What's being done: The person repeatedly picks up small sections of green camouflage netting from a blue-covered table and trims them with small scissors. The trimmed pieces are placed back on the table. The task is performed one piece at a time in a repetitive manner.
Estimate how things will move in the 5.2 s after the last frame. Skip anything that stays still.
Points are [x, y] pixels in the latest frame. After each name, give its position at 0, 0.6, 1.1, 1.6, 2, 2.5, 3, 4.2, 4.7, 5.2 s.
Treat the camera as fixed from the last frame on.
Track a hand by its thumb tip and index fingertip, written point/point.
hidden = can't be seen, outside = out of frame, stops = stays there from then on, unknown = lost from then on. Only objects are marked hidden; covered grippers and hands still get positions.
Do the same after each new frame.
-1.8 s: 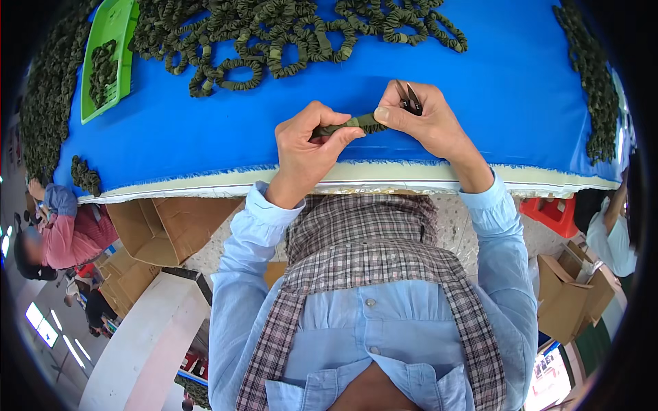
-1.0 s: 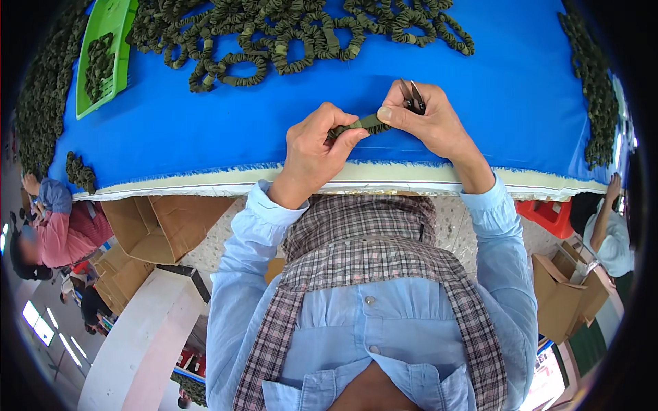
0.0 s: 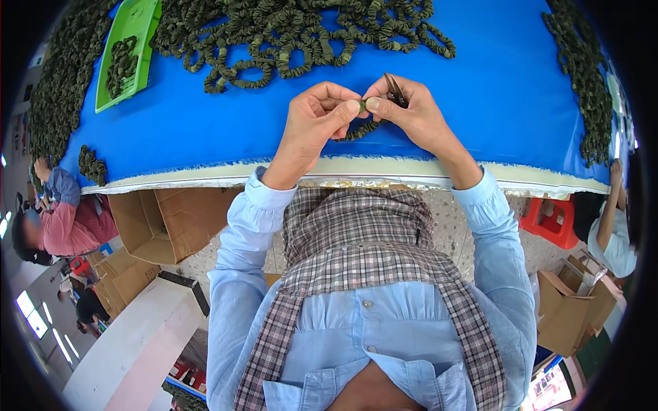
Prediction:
small black thread snips: [396, 92] [406, 91] [408, 97] [405, 98] [404, 94] [398, 107] [397, 100] [395, 98] [403, 114] [398, 113]
left hand: [358, 103]/[357, 99] [341, 110]/[344, 103] [346, 110]/[346, 98] [359, 111]/[359, 98] [359, 109]/[356, 102] [358, 104]/[354, 106] [370, 112]/[368, 95] [353, 101]/[352, 94] [353, 103]/[351, 100] [345, 100]/[346, 99]
right hand: [368, 101]/[368, 102] [376, 99]/[381, 105] [373, 109]/[374, 108] [373, 106]/[375, 108] [375, 104]/[374, 110] [367, 106]/[372, 107] [369, 103]/[376, 109] [364, 106]/[363, 92] [367, 120]/[372, 111] [362, 119]/[358, 94]

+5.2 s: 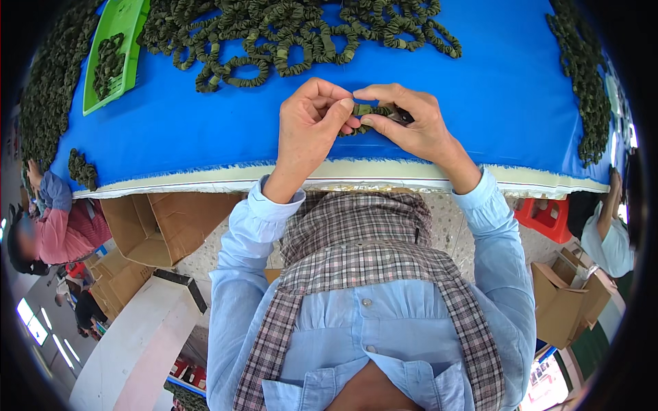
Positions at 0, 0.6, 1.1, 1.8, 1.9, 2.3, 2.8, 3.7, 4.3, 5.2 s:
small black thread snips: [403, 115] [403, 108] [403, 116] [408, 102] [406, 100] [409, 91] [424, 105] [453, 134] [431, 120] [442, 139]
dark green fabric scrunchie: [369, 116] [361, 118] [377, 119] [371, 108] [370, 107] [363, 98] hidden hidden hidden hidden
dark green fabric scrunchie: [442, 39] [442, 39] [442, 39] [442, 39] [442, 39] [442, 39] [442, 39] [402, 113] [379, 124] [370, 115]
left hand: [348, 100]/[348, 99] [365, 109]/[363, 103] [357, 97]/[361, 97] [350, 94]/[356, 91] [351, 97]/[357, 91] [347, 100]/[348, 79] [350, 101]/[354, 87] [390, 101]/[381, 79] [373, 127]/[364, 98] [374, 133]/[352, 105]
right hand: [365, 121]/[362, 95] [379, 109]/[373, 93] [366, 121]/[359, 98] [375, 107]/[373, 94] [375, 107]/[372, 91] [378, 104]/[378, 86] [564, 69]/[564, 66] [415, 137]/[418, 116] [388, 123]/[387, 107] [404, 146]/[394, 133]

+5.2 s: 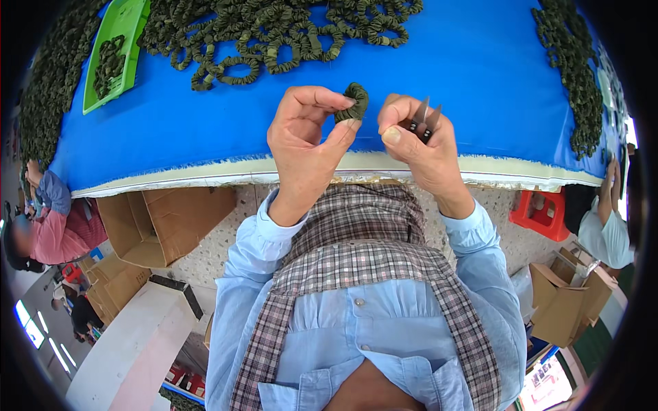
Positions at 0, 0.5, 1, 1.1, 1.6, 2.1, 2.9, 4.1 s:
small black thread snips: [423, 123] [385, 126] [375, 124] [376, 123] [367, 119] [422, 125] [381, 124] [394, 107]
dark green fabric scrunchie: [352, 105] [353, 107] [351, 107] [351, 108] [345, 107] [356, 115] [355, 112] [365, 142]
left hand: [356, 122]/[335, 96] [361, 126]/[339, 104] [361, 129]/[343, 105] [361, 127]/[341, 102] [352, 126]/[339, 93] [365, 129]/[335, 85] [366, 129]/[335, 97] [351, 118]/[365, 120]
right hand: [385, 131]/[376, 121] [385, 137]/[389, 111] [380, 135]/[384, 110] [381, 136]/[384, 107] [375, 134]/[378, 102] [379, 129]/[377, 92] [378, 135]/[385, 109] [383, 107]/[364, 120]

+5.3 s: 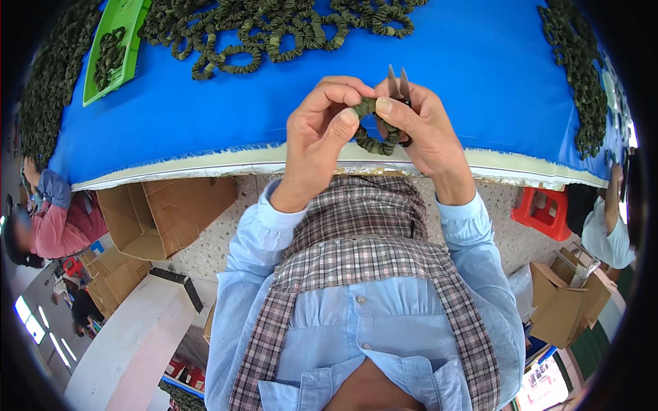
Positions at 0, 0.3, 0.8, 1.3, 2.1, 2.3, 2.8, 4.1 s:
small black thread snips: [400, 92] [413, 109] [378, 109] [374, 105] [370, 104] [376, 103] [399, 103] [397, 88]
dark green fabric scrunchie: [375, 126] [363, 119] [361, 117] [365, 115] [367, 116] [367, 116] [370, 108] [133, 13]
left hand: [356, 111]/[365, 102] [338, 102]/[358, 97] [338, 102]/[352, 100] [341, 101]/[354, 99] [342, 102]/[358, 99] [342, 101]/[354, 100] [341, 101]/[348, 84] [262, 105]/[220, 74]
right hand: [378, 100]/[371, 102] [369, 110]/[381, 78] [378, 116]/[391, 96] [376, 113]/[387, 94] [380, 118]/[382, 99] [380, 114]/[388, 94] [373, 102]/[369, 101] [373, 84]/[367, 92]

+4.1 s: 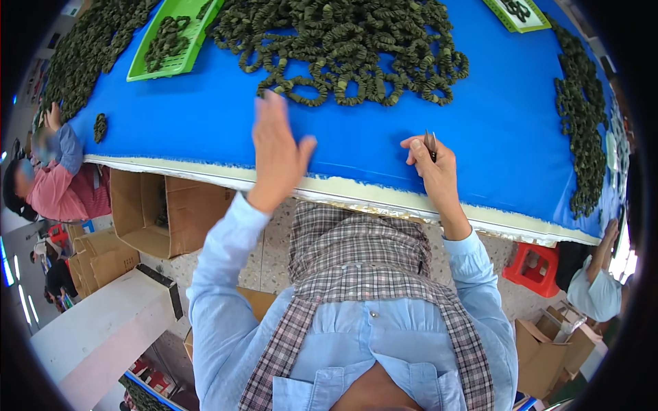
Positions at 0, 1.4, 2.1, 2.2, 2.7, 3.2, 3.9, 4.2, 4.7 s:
small black thread snips: [431, 148] [436, 138] [430, 164] [428, 161] [431, 139] [435, 158] [402, 156] [400, 157] [425, 163]
dark green fabric scrunchie: hidden [404, 162] [396, 161] [394, 161] [399, 159] [381, 153] [375, 160] [375, 161] [395, 161]
left hand: [312, 138]/[284, 99] [386, 147]/[400, 144] [387, 146]/[389, 146] [387, 150]/[388, 147] [406, 150]/[402, 141] [392, 149]/[384, 142] [389, 152]/[382, 146] [390, 153]/[380, 146] [385, 154]/[381, 141]
right hand: [413, 141]/[405, 147] [427, 138]/[412, 153] [402, 156]/[409, 145] [406, 153]/[409, 147] [422, 132]/[407, 132] [416, 161]/[426, 134] [396, 167]/[413, 146] [398, 166]/[412, 148] [399, 169]/[403, 154]

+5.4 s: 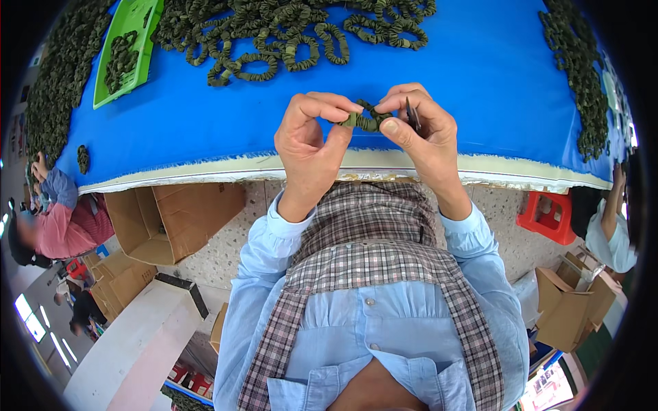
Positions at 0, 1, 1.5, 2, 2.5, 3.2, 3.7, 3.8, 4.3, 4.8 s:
small black thread snips: [412, 116] [481, 112] [434, 55] [413, 93] [416, 102] [426, 115] [425, 127] [428, 128] [450, 125] hidden
dark green fabric scrunchie: [365, 117] [473, 97] [473, 97] [473, 97] [473, 97] [473, 97] [473, 97] [473, 97] [473, 97] hidden
dark green fabric scrunchie: [407, 35] [407, 35] [409, 49] [373, 103] [367, 98] [366, 126] [369, 109] [372, 102] [411, 84] hidden
left hand: [350, 119]/[338, 111] [357, 177]/[374, 138] [344, 129]/[350, 113] [354, 104]/[355, 85] [347, 103]/[347, 86] [365, 127]/[350, 120] [363, 124]/[353, 118] [363, 122]/[353, 114] [352, 118]/[348, 92] [387, 176]/[400, 153]
right hand: [381, 125]/[380, 105] [467, 105]/[476, 96] [414, 60]/[414, 52] [400, 92]/[381, 101] [396, 106]/[389, 104] [391, 130]/[393, 117] [392, 126]/[394, 108] [394, 121]/[394, 104] [433, 113]/[434, 94] [423, 38]/[427, 29]

